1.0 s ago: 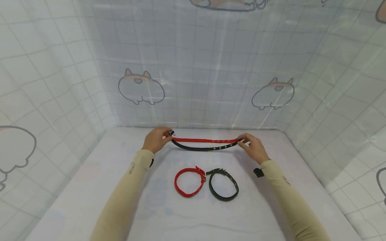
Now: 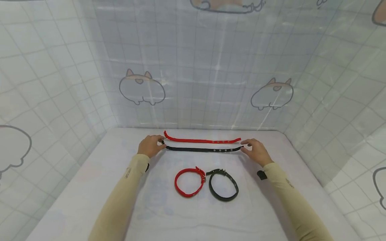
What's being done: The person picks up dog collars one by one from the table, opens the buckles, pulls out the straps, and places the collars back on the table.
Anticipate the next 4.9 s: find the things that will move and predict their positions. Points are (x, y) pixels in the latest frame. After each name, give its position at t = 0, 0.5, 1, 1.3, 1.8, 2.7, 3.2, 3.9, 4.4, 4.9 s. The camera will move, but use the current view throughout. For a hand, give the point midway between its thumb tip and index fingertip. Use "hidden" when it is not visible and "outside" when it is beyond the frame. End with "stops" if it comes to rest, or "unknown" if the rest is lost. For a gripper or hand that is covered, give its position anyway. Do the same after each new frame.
red dog collar: (186, 195) (186, 195) (186, 195) (186, 195) (186, 196) (191, 179) (194, 177) (194, 174) stops
left hand: (159, 144) (171, 139) (190, 161) (194, 169) (194, 173) (193, 155) (197, 156) stops
right hand: (237, 148) (235, 144) (227, 143) (224, 143) (218, 144) (206, 153) (200, 158) stops

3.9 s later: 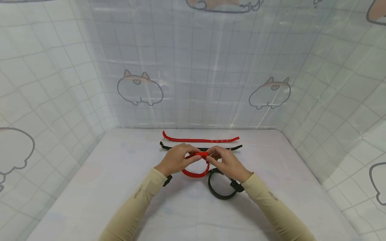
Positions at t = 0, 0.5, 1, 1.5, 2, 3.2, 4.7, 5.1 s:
red dog collar: (194, 175) (194, 174) (194, 174) (193, 171) (196, 167) (201, 170) (202, 171) (204, 174)

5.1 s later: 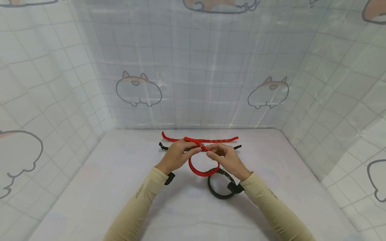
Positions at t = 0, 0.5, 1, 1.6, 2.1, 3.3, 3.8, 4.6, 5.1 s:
red dog collar: (203, 174) (204, 177) (203, 176) (203, 175) (203, 176) (203, 178) (204, 179) (202, 172) (202, 158)
left hand: (196, 150) (197, 153) (198, 152) (198, 151) (197, 152) (197, 149) (197, 149) (191, 143) (181, 136)
right hand: (203, 153) (202, 154) (202, 154) (202, 153) (202, 153) (202, 151) (203, 152) (206, 147) (219, 137)

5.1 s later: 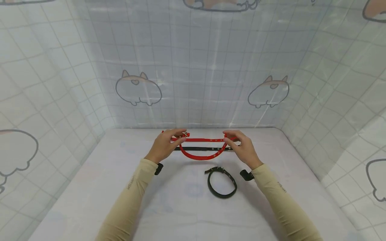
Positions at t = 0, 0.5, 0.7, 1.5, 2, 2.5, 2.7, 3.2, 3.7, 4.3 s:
dark green dog collar: (223, 196) (223, 196) (223, 196) (223, 196) (223, 196) (223, 196) (223, 196) (223, 196) (213, 187) (207, 177)
left hand: (181, 135) (175, 138) (171, 139) (155, 151) (161, 147) (176, 150) (181, 153) (185, 153) (192, 153) (200, 154)
right hand: (219, 137) (227, 142) (232, 143) (240, 156) (233, 154) (215, 166) (213, 170) (213, 171) (209, 159) (206, 155)

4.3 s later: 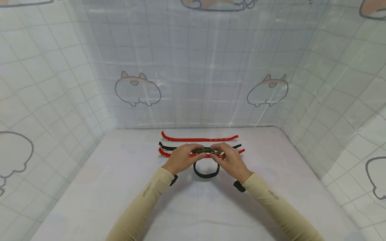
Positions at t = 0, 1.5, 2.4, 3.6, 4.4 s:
dark green dog collar: (206, 176) (201, 176) (199, 172) (201, 171) (202, 166)

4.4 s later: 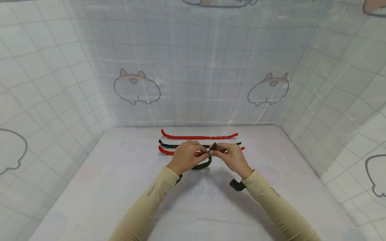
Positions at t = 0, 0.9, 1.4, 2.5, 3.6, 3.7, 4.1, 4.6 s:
dark green dog collar: (202, 166) (205, 171) (204, 172) (206, 174) stops
left hand: (203, 156) (203, 157) (202, 158) (199, 152) stops

